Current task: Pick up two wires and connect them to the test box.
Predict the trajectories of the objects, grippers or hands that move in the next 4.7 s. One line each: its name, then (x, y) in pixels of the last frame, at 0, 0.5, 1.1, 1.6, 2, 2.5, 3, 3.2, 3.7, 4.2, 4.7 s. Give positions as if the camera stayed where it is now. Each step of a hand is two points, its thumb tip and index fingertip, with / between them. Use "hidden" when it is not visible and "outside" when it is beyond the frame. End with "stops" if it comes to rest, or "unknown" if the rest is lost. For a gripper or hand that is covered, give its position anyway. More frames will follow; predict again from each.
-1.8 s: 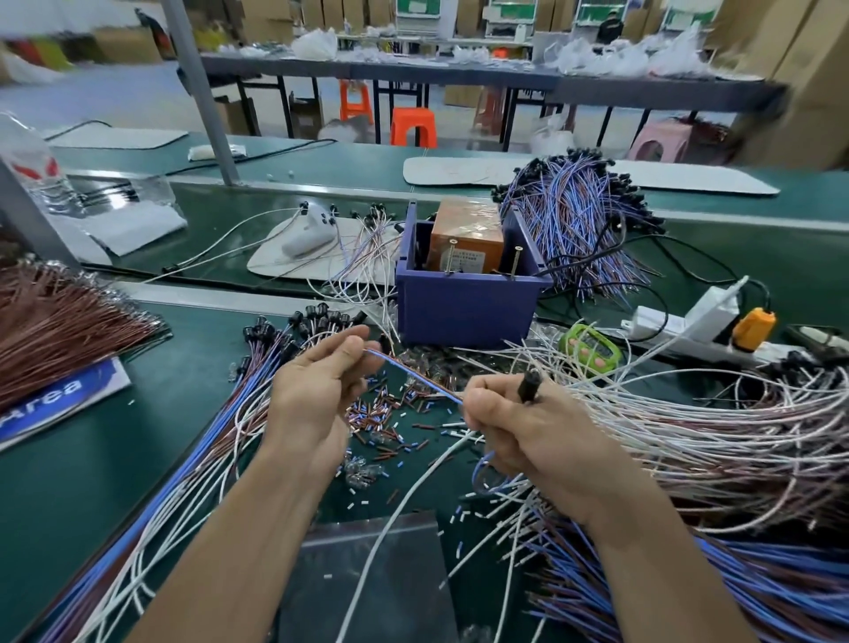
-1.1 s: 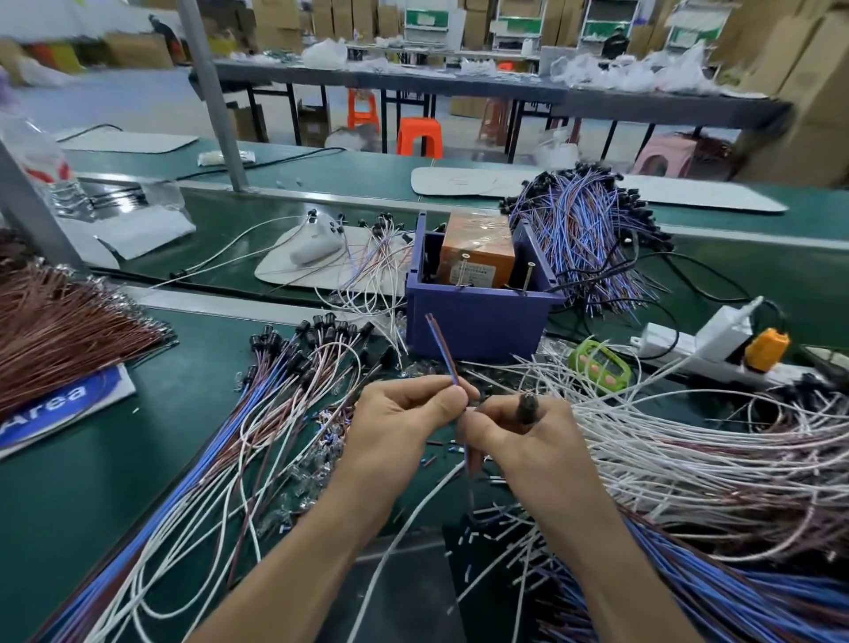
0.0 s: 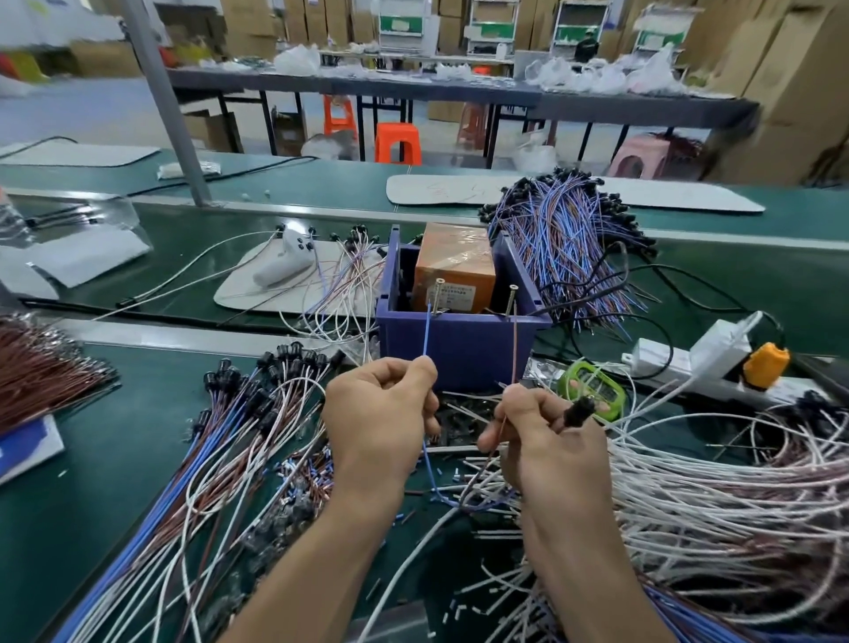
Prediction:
blue and brown wire pair with black indicator lamp: (440, 495) (444, 498) (472, 605) outside outside outside outside outside hidden hidden hidden
left hand: (428, 360)/(439, 385) (422, 357)/(433, 382) (535, 412)/(524, 421) (665, 530)/(671, 577) (780, 600)/outside (744, 571)/(758, 614) (725, 570)/(703, 606) (735, 567)/(709, 613) (745, 593)/(730, 592) (357, 398)/(381, 379) (252, 395)/(256, 385)
right hand: (511, 383)/(490, 413) (521, 387)/(507, 416) (549, 493)/(529, 506) outside outside outside outside outside (751, 557)/(815, 623) (419, 426)/(435, 444) (348, 447)/(355, 455)

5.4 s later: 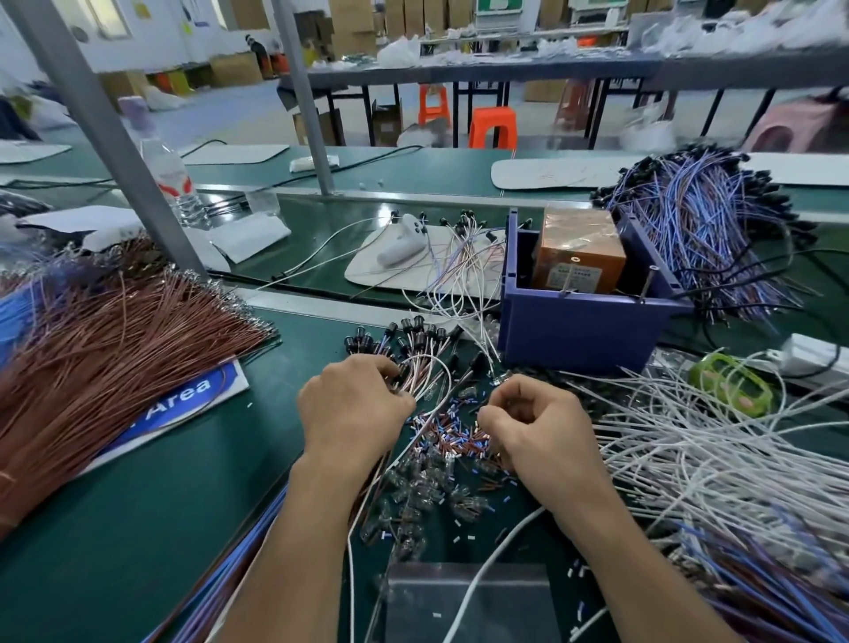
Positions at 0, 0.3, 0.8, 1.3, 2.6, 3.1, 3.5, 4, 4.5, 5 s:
white and brown wire pair with black indicator lamp: hidden (431, 417) (559, 406) (606, 407) (588, 396) (598, 377) (612, 383) (638, 394) (631, 423) (560, 414)
left hand: (405, 380)/(397, 362) (404, 343)/(399, 309) (534, 425)/(546, 398) (551, 437)/(567, 404) (371, 339)/(372, 344) (338, 374)/(346, 378) (361, 364)/(360, 357) (628, 476)/(628, 404) (544, 419)/(557, 417) (527, 395)/(533, 396)
right hand: (481, 414)/(485, 420) (479, 409)/(475, 407) (619, 313)/(578, 345) (678, 305)/(692, 352) (724, 322)/(755, 376) unknown

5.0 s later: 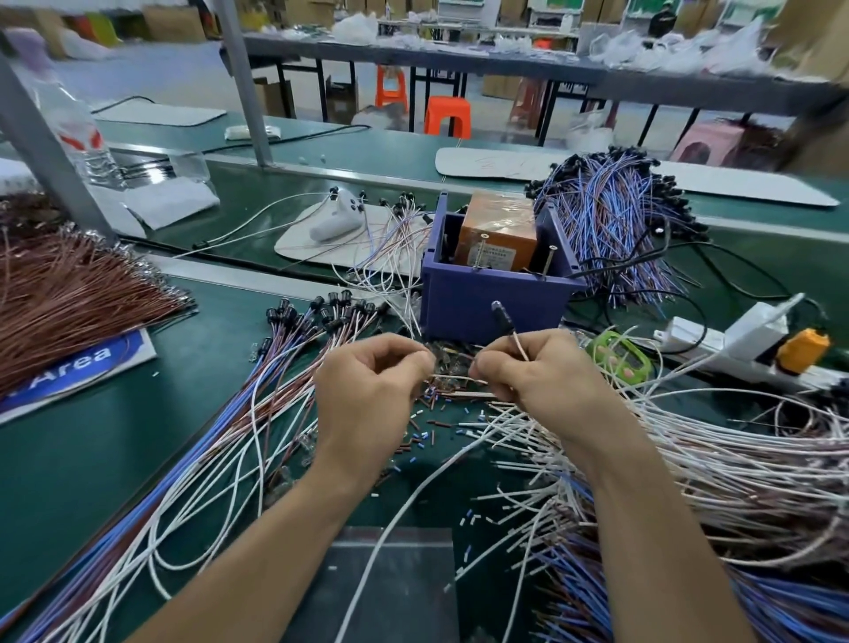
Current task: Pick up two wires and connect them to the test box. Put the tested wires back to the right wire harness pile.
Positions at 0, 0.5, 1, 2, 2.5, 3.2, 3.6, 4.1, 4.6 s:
white and brown wire pair with black indicator lamp: (462, 378) (473, 373) (463, 372) (512, 342) (514, 336) (510, 333) (505, 331) (535, 345) (698, 392)
left hand: (431, 360)/(436, 360) (415, 355)/(413, 338) (453, 357)/(424, 416) (434, 273)/(443, 283) (452, 283)/(459, 300) (453, 282)/(459, 297) (454, 281)/(458, 297) (509, 281)/(525, 291) (565, 272)/(571, 288)
right hand: (477, 361)/(469, 374) (495, 350)/(487, 368) (451, 341)/(450, 350) (572, 309)/(576, 311) (570, 313)/(572, 320) (566, 299)/(572, 320) (549, 294)/(553, 306) (553, 318)/(572, 332) (826, 305)/(766, 327)

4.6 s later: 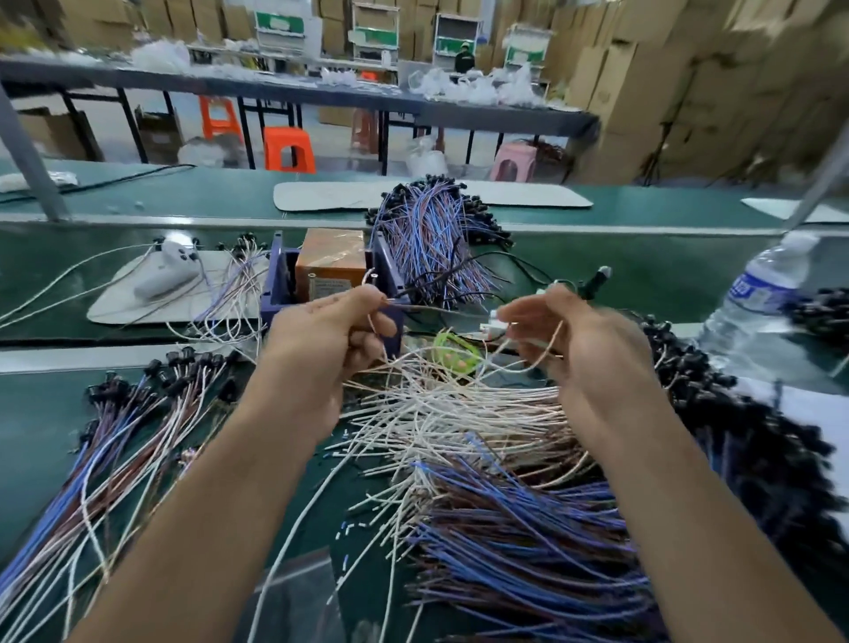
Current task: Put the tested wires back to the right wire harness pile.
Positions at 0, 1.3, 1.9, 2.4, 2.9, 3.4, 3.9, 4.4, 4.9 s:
white and brown wire pair with black indicator lamp: hidden hidden (229, 411) (216, 369) (340, 398) (381, 384) (384, 388) (374, 413) (368, 410)
left hand: (379, 298)/(384, 311) (304, 370)/(300, 405) (232, 412)/(218, 417) (210, 382)/(215, 384) (272, 427)/(276, 423) (201, 447)/(200, 437) (103, 395)/(114, 393) (385, 472)/(387, 444) (326, 447)/(338, 412)
right hand: (543, 294)/(510, 316) (385, 370)/(391, 390) (253, 420)/(250, 422) (214, 365)/(194, 377) (406, 328)/(384, 315) (476, 325)/(474, 315) (491, 339)/(498, 332) (453, 351)/(450, 342) (423, 352)/(402, 362)

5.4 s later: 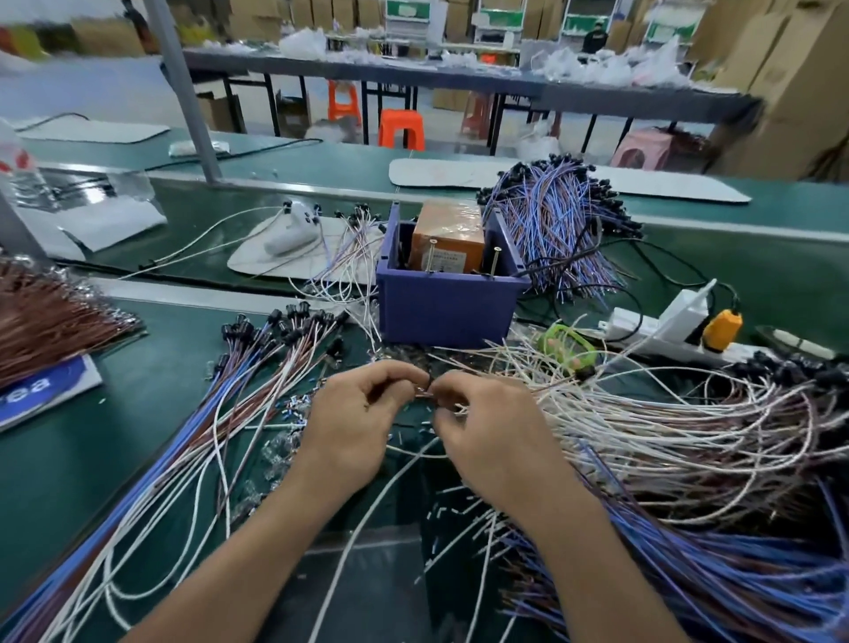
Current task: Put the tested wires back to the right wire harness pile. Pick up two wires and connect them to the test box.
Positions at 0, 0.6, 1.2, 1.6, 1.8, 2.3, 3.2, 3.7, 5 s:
white and brown wire pair with black indicator lamp: (427, 453) (432, 460) (424, 471) (428, 450) (450, 437) (434, 408) (416, 433) (431, 486) (427, 429)
left hand: (406, 385)/(430, 380) (351, 356)/(377, 343) (395, 374)/(402, 404) (344, 360)/(359, 357) (408, 437)/(431, 429) (398, 386)/(412, 371) (304, 323)/(321, 305) (412, 410)/(453, 397) (371, 331)/(379, 334)
right hand: (433, 405)/(423, 393) (462, 376)/(442, 384) (449, 378)/(434, 394) (477, 372)/(455, 379) (488, 368)/(471, 371) (463, 374)/(450, 405) (465, 404)/(457, 423) (444, 379)/(432, 367) (471, 313)/(467, 352)

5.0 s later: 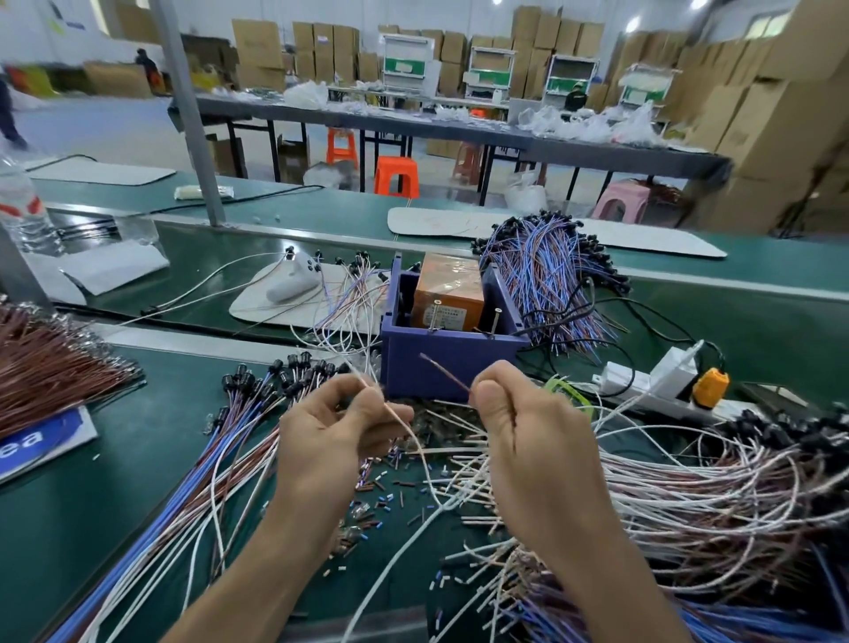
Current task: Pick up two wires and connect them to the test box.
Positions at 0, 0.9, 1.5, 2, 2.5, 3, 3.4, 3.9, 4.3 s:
white and brown wire pair with black indicator lamp: (435, 493) (467, 411) (468, 403) (470, 415) (470, 417) (620, 465) (658, 482) hidden hidden
left hand: (379, 389)/(387, 393) (407, 345)/(409, 350) (404, 343)/(408, 351) (409, 346)/(416, 347) (379, 336)/(385, 345) (509, 427)/(508, 421) (520, 442)/(491, 354) (588, 624)/(623, 573) (600, 622)/(622, 576)
right hand: (479, 379)/(474, 415) (537, 325)/(530, 349) (547, 331)/(545, 354) (544, 336)/(541, 362) (551, 378)/(567, 424) (736, 457)/(765, 499) (787, 494)/(739, 473) (696, 585)/(662, 593) (667, 576)/(626, 574)

